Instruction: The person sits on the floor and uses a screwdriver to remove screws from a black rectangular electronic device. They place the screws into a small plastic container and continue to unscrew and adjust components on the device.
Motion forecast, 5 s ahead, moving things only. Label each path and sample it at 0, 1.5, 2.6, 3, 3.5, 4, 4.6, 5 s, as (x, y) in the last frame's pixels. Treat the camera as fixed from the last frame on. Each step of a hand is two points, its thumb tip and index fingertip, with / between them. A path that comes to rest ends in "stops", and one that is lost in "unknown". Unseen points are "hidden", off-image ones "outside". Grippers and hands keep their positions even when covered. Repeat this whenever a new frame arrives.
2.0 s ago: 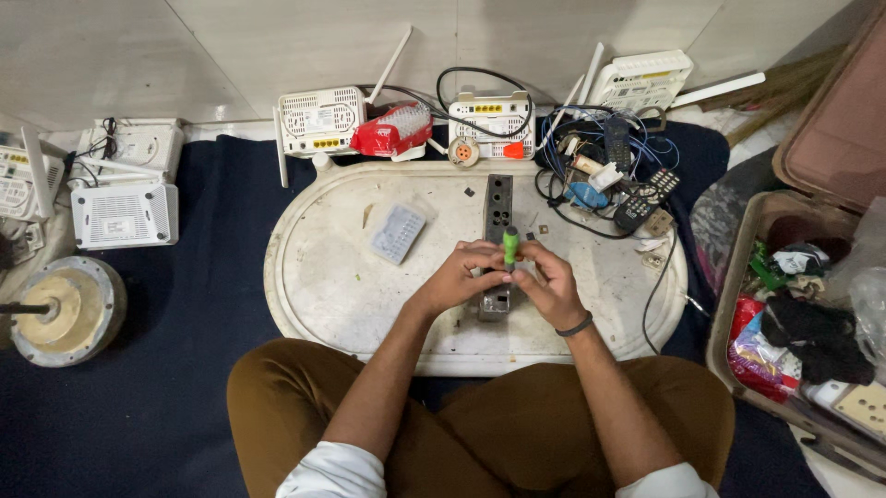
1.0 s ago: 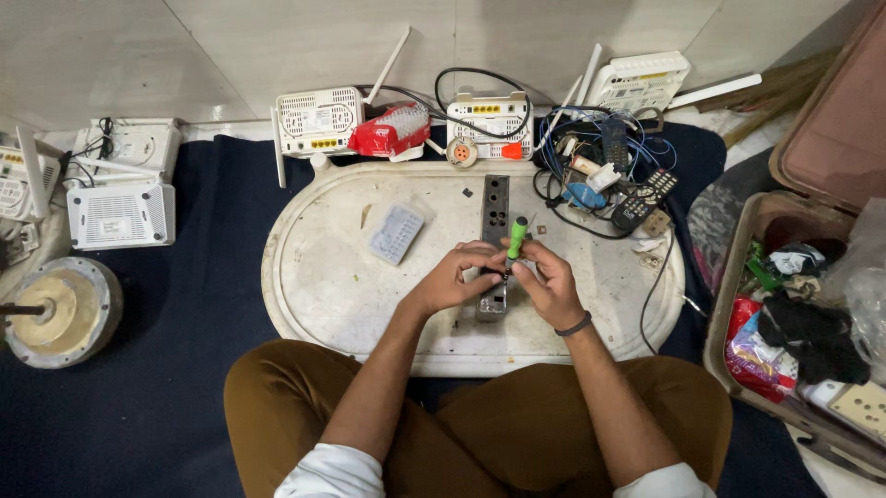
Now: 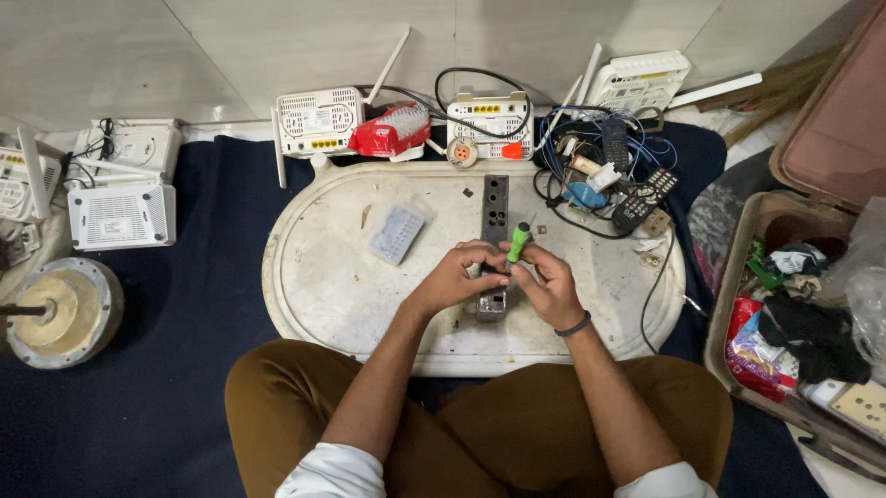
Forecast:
green-handled screwdriver: (516, 248) (518, 249) (508, 252) (516, 252) (523, 249) (543, 235) (568, 219) (514, 240)
left hand: (506, 284)/(502, 273) (508, 283)/(515, 273) (505, 281)/(507, 271) (509, 281)/(500, 271) (507, 282)/(508, 274) (507, 283)/(509, 274) (503, 283)/(502, 279) (460, 282)/(465, 281)
right hand: (513, 269)/(505, 251) (506, 271)/(510, 254) (510, 271)/(505, 259) (508, 276)/(505, 255) (515, 268)/(508, 257) (529, 263)/(522, 238) (550, 241)/(547, 223) (500, 262)/(511, 241)

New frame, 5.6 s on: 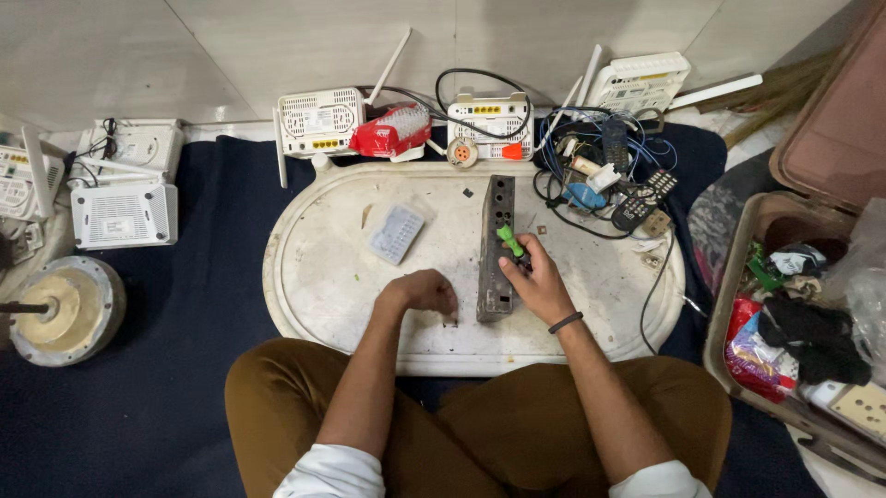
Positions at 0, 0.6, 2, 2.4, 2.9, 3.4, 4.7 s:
green-handled screwdriver: (512, 243) (516, 239) (532, 240) (526, 248) (542, 248) (542, 246) (518, 273)
left hand: (447, 314)/(451, 310) (482, 260)/(482, 244) (490, 285)/(501, 267) (481, 330)/(506, 260) (496, 314)/(509, 255) (503, 312)/(517, 261) (504, 310)/(519, 266)
right hand: (501, 261)/(508, 244) (505, 258)/(510, 233) (521, 259)/(519, 244) (512, 269)/(516, 252) (523, 264)/(531, 251) (522, 263)/(530, 250) (501, 288)/(512, 276)

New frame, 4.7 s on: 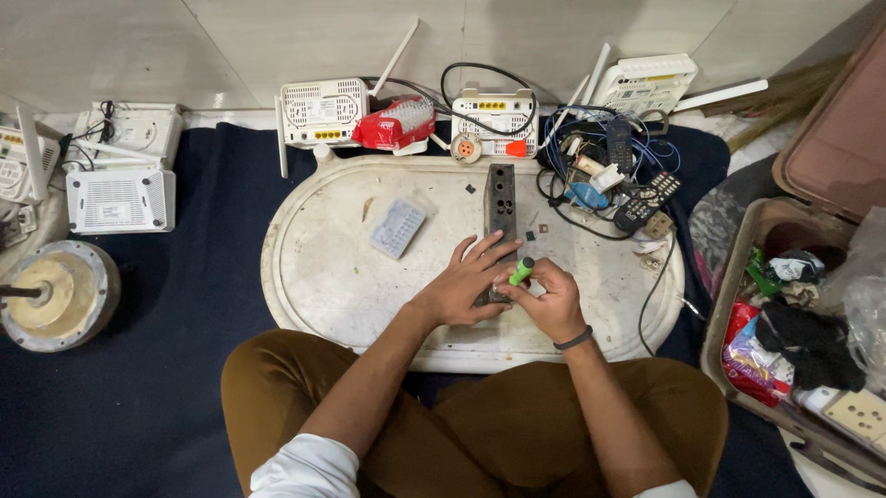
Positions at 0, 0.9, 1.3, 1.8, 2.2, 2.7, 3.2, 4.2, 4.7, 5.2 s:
green-handled screwdriver: (521, 274) (528, 270) (528, 273) (536, 266) (537, 265) (527, 272) (514, 276) (515, 266) (515, 272) (521, 270)
left hand: (506, 311)/(522, 267) (505, 313)/(522, 267) (505, 312)/(520, 268) (503, 312)/(522, 266) (504, 312)/(521, 266) (505, 312)/(521, 269) (503, 311)/(511, 287) (507, 313)/(519, 274) (506, 312)/(525, 265) (507, 312)/(519, 274)
right hand: (504, 288)/(515, 277) (510, 285)/(521, 275) (507, 288)/(522, 275) (512, 280)/(530, 272) (512, 279)/(534, 273) (507, 284)/(525, 269) (498, 291)/(510, 281) (513, 280)/(498, 271) (513, 287)/(505, 273) (506, 285)/(505, 261)

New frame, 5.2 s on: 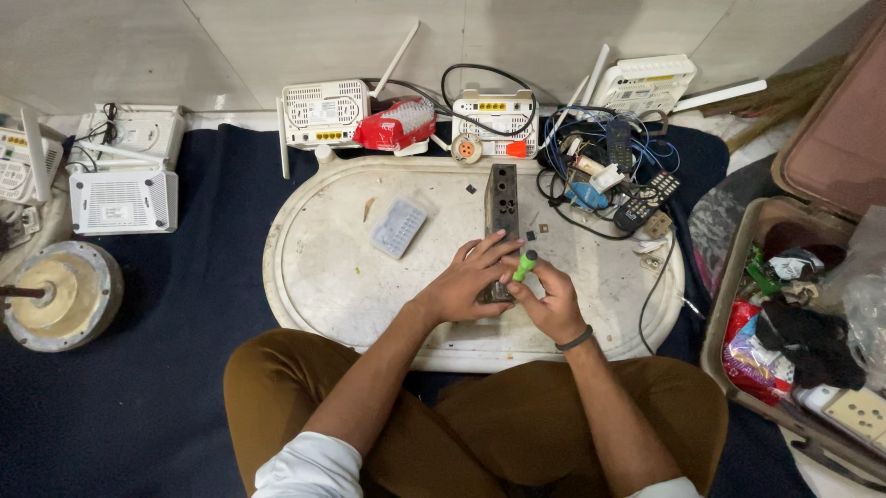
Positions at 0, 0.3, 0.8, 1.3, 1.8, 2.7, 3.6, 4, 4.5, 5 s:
right hand: (507, 285)/(506, 261) (505, 289)/(508, 267) (508, 289)/(507, 272) (510, 289)/(497, 279) (523, 284)/(506, 279) (517, 278)/(505, 273) (518, 280)/(502, 267) (510, 285)/(501, 271) (511, 287)/(505, 272) (514, 289)/(503, 285)

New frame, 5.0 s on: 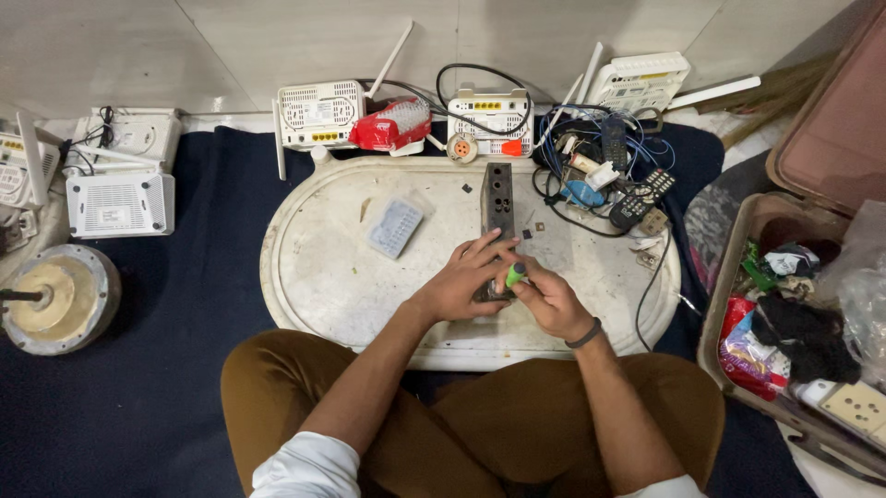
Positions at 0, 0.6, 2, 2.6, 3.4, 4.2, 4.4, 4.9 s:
green-handled screwdriver: (514, 277) (530, 259) (516, 266) (509, 272) (523, 254) (517, 263) (514, 263) (523, 259)
left hand: (501, 311)/(519, 265) (503, 309)/(524, 253) (504, 308)/(517, 266) (505, 311)/(524, 256) (483, 291)/(511, 284) (504, 290)/(513, 284) stops
right hand: (512, 286)/(501, 282) (518, 270)/(526, 255) (504, 280)/(518, 259) (510, 279)/(495, 275) (518, 267)/(515, 258) (509, 278)/(505, 263) (513, 276)/(499, 270) (507, 271)/(518, 262)

